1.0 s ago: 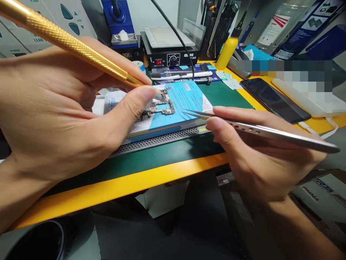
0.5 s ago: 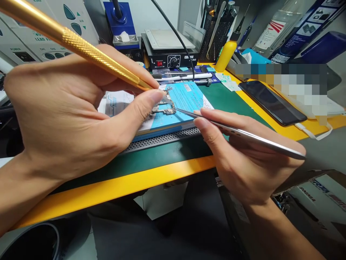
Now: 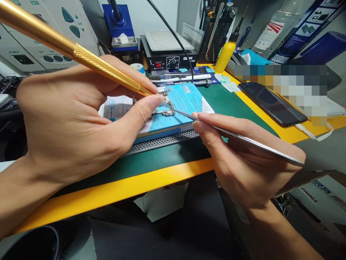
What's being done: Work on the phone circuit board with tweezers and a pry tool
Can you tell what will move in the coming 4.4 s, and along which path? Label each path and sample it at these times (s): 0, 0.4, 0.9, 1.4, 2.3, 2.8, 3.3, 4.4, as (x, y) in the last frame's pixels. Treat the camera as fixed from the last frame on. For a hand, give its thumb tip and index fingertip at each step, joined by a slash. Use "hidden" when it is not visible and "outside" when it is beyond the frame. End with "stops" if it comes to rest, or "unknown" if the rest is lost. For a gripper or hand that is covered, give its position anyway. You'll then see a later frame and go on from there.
gold-handled pry tool: (84, 56) (84, 58) (83, 58) (81, 59) (82, 61) (81, 60) (85, 63) (76, 63)
silver metal tweezers: (237, 136) (237, 136) (237, 136) (236, 135) (237, 133) (241, 133) (238, 132) (245, 130)
left hand: (156, 112)/(157, 88) (157, 112)/(156, 87) (155, 108)/(156, 89) (157, 110)/(158, 92) (159, 101)/(158, 94) (160, 100)/(157, 93) (158, 100)/(156, 93) (155, 99)/(154, 92)
right hand: (203, 126)/(201, 112) (205, 127)/(201, 111) (206, 126)/(202, 109) (204, 127)/(204, 108) (202, 125)/(205, 108) (204, 124)/(207, 107) (203, 125)/(204, 110) (211, 119)/(213, 104)

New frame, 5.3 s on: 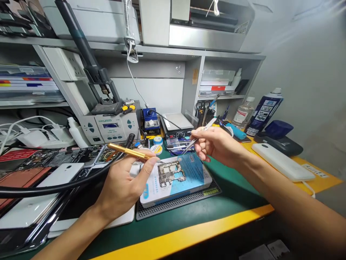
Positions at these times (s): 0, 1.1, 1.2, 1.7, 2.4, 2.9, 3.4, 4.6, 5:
gold-handled pry tool: (135, 154) (132, 160) (132, 160) (135, 159) (137, 160) (137, 161) (137, 162) (132, 163) (133, 163)
silver metal tweezers: (198, 136) (196, 151) (196, 152) (195, 151) (196, 150) (196, 151) (196, 149) (193, 153) (195, 162)
left hand: (155, 160)/(155, 158) (150, 165)/(156, 159) (151, 164)/(157, 159) (151, 161)/(156, 161) (153, 162)/(157, 161) (152, 164)/(157, 163) stops
right hand: (191, 133)/(194, 142) (182, 157)/(192, 160) (182, 156)/(192, 160) (183, 151)/(193, 161) (183, 151)/(193, 161) (181, 156)/(192, 162) (176, 160)/(180, 158) (179, 159)/(183, 159) (179, 167)/(178, 165)

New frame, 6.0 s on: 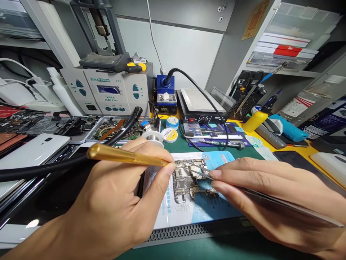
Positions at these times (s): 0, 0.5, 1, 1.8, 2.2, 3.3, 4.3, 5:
gold-handled pry tool: (134, 158) (135, 159) (137, 159) (141, 162) (141, 163) (141, 164) (142, 167) (136, 167)
silver metal tweezers: (262, 196) (262, 199) (264, 205) (264, 208) (265, 208) (259, 205) (285, 172) (275, 169)
left hand: (166, 168)/(175, 166) (165, 170)/(174, 166) (186, 185)/(180, 174) (165, 170)/(176, 169) (165, 172)/(176, 172) (165, 171)/(176, 170) (164, 170)/(175, 169) (165, 170)/(178, 162)
right hand: (218, 183)/(211, 182) (201, 195)/(199, 179) (225, 185)/(212, 184) (229, 189)/(213, 184) (231, 189)/(214, 186) (226, 190)/(209, 185) (236, 164)/(234, 166) (235, 161)/(235, 169)

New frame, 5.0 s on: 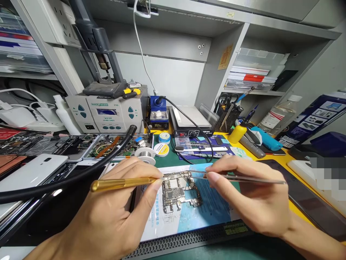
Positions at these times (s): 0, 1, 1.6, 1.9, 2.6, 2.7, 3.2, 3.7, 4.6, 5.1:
gold-handled pry tool: (129, 183) (134, 182) (137, 177) (131, 167) (120, 156) (119, 154) (133, 159) (132, 162) (134, 174) (140, 181)
silver metal tweezers: (238, 178) (233, 153) (208, 156) (216, 155) (207, 153) (208, 153) (213, 155) (215, 158) (219, 162) (219, 164)
left hand: (154, 184)/(165, 176) (153, 185)/(163, 183) (156, 183)/(161, 186) (152, 179)/(154, 175) unknown
right hand: (211, 173)/(209, 179) (215, 150)/(216, 161) (205, 149)/(205, 158) (205, 148)/(196, 151) (201, 147)/(193, 149) (200, 148)/(193, 150) (200, 155)/(193, 156) (201, 155)/(198, 163) (209, 164)/(213, 170) (207, 171)/(212, 175)

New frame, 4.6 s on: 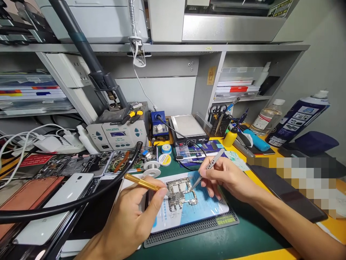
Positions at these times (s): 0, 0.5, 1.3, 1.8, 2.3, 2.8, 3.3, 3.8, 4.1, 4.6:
gold-handled pry tool: (146, 185) (150, 190) (152, 189) (151, 190) (151, 190) (151, 189) (151, 190) (151, 190) (149, 191) (148, 193)
silver metal tweezers: (207, 170) (207, 173) (208, 224) (192, 217) (190, 221) (188, 222) (187, 221) (184, 222) stops
left hand: (162, 191)/(165, 191) (163, 198)/(168, 202) (164, 196)/(168, 201) (162, 196)/(168, 199) (161, 194)/(166, 198) (162, 195)/(166, 199) (162, 195)/(167, 201) (162, 196)/(168, 199) (161, 199)/(165, 203) (160, 199)/(165, 202)
right hand: (198, 173)/(204, 176) (197, 179)/(203, 180) (205, 223)/(189, 223) (197, 221)/(189, 226) (196, 224)/(190, 232) (193, 228)/(186, 237) (190, 227)/(186, 232) (190, 233)/(181, 231) (190, 234)/(181, 232) (187, 236)/(181, 232)

